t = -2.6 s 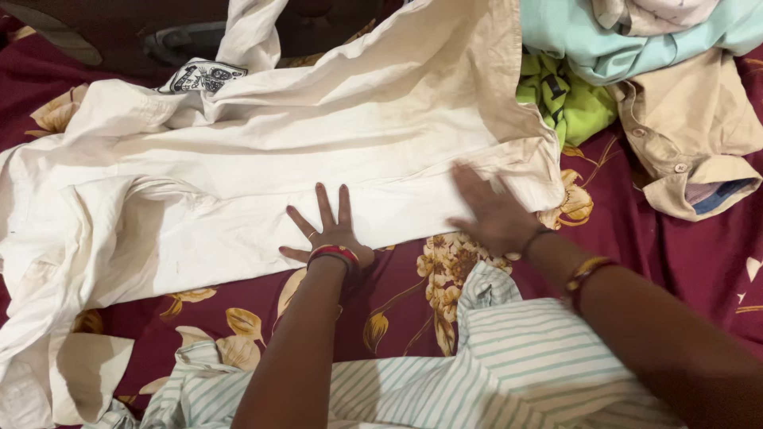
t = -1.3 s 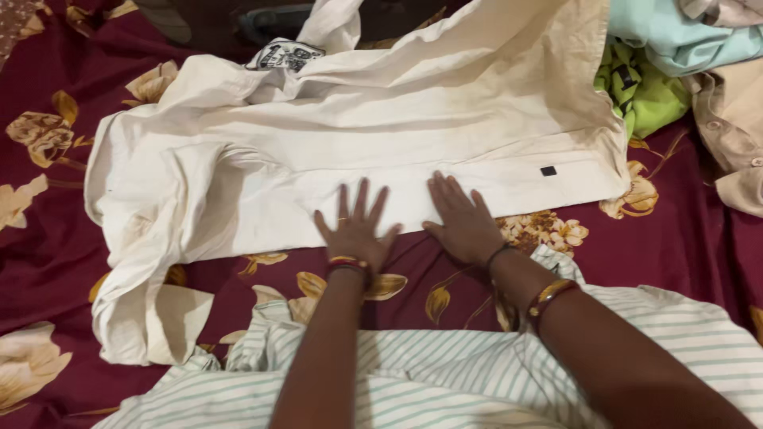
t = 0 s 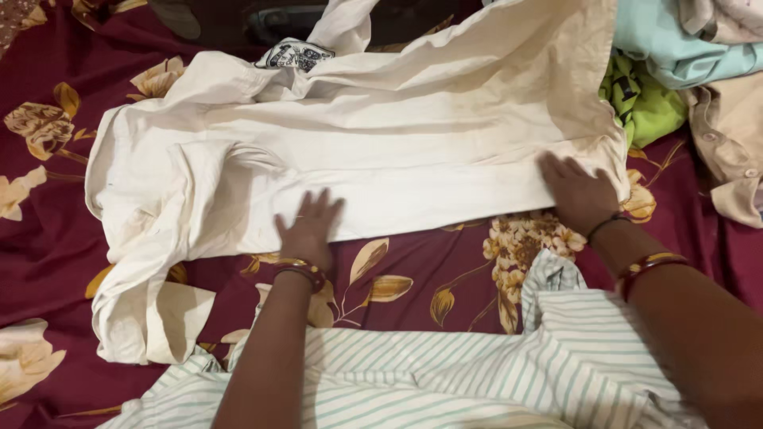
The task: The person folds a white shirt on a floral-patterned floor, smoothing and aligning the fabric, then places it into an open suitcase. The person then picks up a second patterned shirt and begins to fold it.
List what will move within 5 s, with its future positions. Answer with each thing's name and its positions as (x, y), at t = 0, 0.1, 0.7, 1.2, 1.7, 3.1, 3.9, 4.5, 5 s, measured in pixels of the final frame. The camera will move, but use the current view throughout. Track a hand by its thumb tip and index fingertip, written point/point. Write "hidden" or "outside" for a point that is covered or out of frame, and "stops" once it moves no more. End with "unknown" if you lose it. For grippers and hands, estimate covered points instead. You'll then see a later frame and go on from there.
white long-sleeved shirt: (358, 145) (362, 151) (400, 150) (399, 170) (402, 185) (387, 199) (393, 200) (391, 198) (387, 185)
left hand: (310, 245)/(338, 201) (289, 234)/(312, 193) (297, 253)/(326, 210) (362, 245)/(361, 215) (349, 271)/(333, 232) (217, 202)/(188, 157) (172, 231)/(164, 229) (293, 235)/(251, 204) (185, 199)/(115, 204)
right hand: (557, 204)/(543, 163) (583, 192)/(568, 166) (654, 227)/(620, 197) (597, 237)/(574, 200) (407, 297)/(395, 238) (296, 248)/(299, 243) (331, 306)/(316, 256) (354, 271)/(349, 229) (351, 266)/(348, 225)

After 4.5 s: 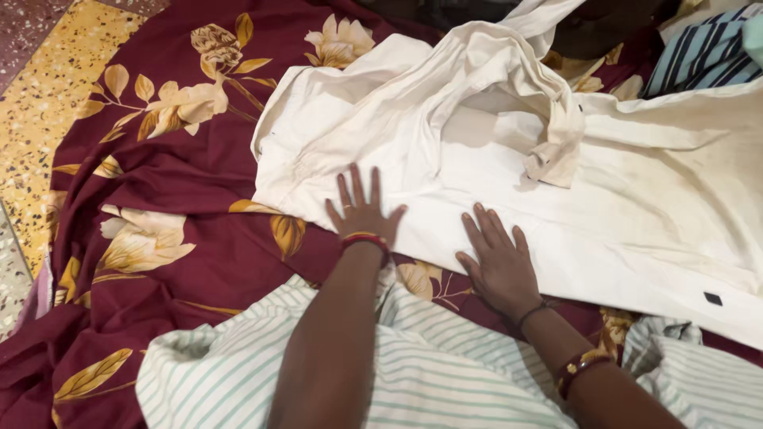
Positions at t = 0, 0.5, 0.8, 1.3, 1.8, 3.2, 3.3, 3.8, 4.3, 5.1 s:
white long-sleeved shirt: (515, 197) (513, 183) (513, 183) (525, 175) (530, 168) (526, 173) (525, 173) (538, 175) (533, 168) (521, 181)
left hand: (403, 206)/(373, 167) (318, 146)/(263, 134) (415, 188)/(407, 145) (363, 151)/(339, 113) (344, 128)/(340, 122) (364, 206)/(368, 200) (366, 209)/(366, 206) (368, 221)/(369, 209) (497, 231)/(493, 179) (396, 177)/(393, 160)
right hand: (459, 255)/(466, 214) (457, 249)/(464, 210) (457, 248)/(464, 209) (502, 197)/(512, 171) (593, 126)/(643, 84) (715, 308)/(723, 287) (703, 321)/(707, 297) (709, 325)/(719, 319) (525, 245)/(535, 204) (478, 154)/(477, 150)

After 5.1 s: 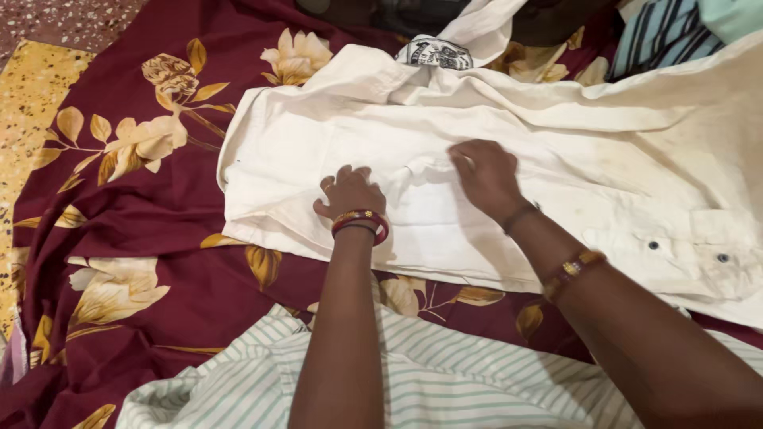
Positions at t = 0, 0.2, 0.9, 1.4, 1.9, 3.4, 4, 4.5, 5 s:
left hand: (373, 187)/(367, 170) (374, 188)/(365, 183) (429, 213)/(426, 178) (343, 194)/(318, 167) (356, 154)/(354, 116) (457, 214)/(433, 164) (515, 270)/(507, 211) (567, 283)/(558, 214) (569, 282)/(562, 215)
right hand: (452, 156)/(451, 152) (417, 166)/(429, 171) (450, 224)/(459, 185) (447, 227)/(458, 186) (448, 225)/(461, 184) (617, 212)/(668, 190) (712, 242)/(714, 226) (733, 280)/(736, 274) (757, 283)/outside

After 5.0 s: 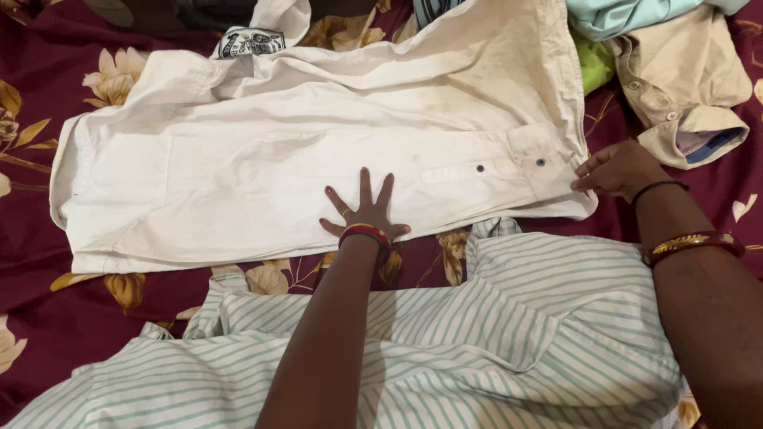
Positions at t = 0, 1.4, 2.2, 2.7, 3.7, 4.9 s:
white long-sleeved shirt: (334, 153) (342, 144) (350, 141) (358, 172) (346, 185) (344, 170)
left hand: (410, 233)/(391, 175) (329, 244)/(333, 194) (220, 243)/(250, 207) (223, 300)/(251, 255) (338, 177)/(315, 146) (332, 177)/(312, 146)
right hand: (574, 187)/(580, 177) (476, 188)/(457, 157) (544, 176)/(515, 157) (551, 212)/(524, 195) (437, 114)/(438, 104) (338, 171)/(319, 139)

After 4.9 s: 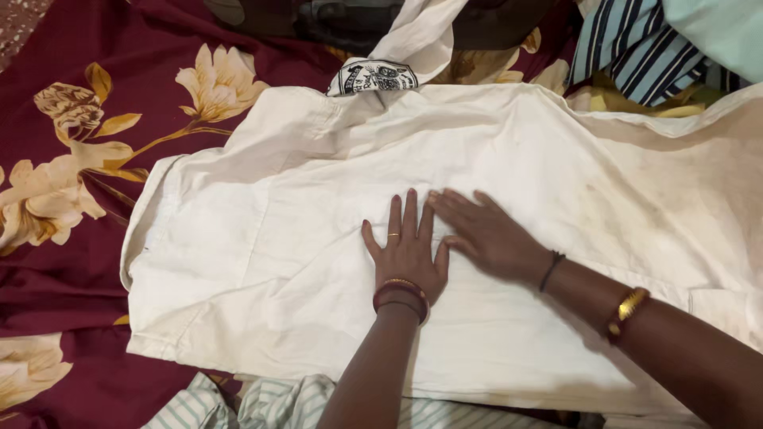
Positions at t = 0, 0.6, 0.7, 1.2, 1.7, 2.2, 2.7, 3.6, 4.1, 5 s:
left hand: (444, 244)/(426, 201) (444, 238)/(427, 200) (445, 240)/(429, 201) (444, 244)/(432, 202) (447, 245)/(434, 184) (365, 128)/(359, 98) (361, 81)/(336, 77) (334, 151)/(314, 122) (238, 125)/(225, 116) (363, 166)/(357, 125)
right hand: (450, 236)/(436, 193) (447, 218)/(445, 173) (456, 214)/(451, 169) (443, 223)/(443, 185) (451, 224)/(447, 184) (449, 228)/(447, 188) (448, 228)/(446, 188) (445, 227)/(445, 188) stops

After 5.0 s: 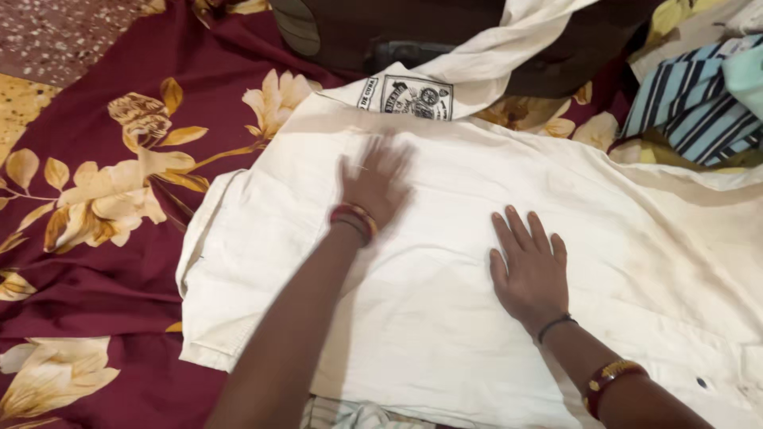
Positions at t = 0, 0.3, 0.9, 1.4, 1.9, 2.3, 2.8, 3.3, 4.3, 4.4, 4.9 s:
left hand: (409, 191)/(407, 150) (392, 166)/(363, 135) (508, 233)/(500, 193) (519, 237)/(506, 193) (638, 299)/(626, 247) (636, 299)/(626, 248) (636, 297)/(625, 246) (637, 296)/(628, 247) (638, 302)/(626, 250) stops
right hand: (494, 255)/(496, 216) (496, 257)/(498, 218) (506, 255)/(519, 214) (657, 270)/(677, 230) outside outside (655, 308)/(675, 249) outside outside outside (642, 196)/(652, 154)

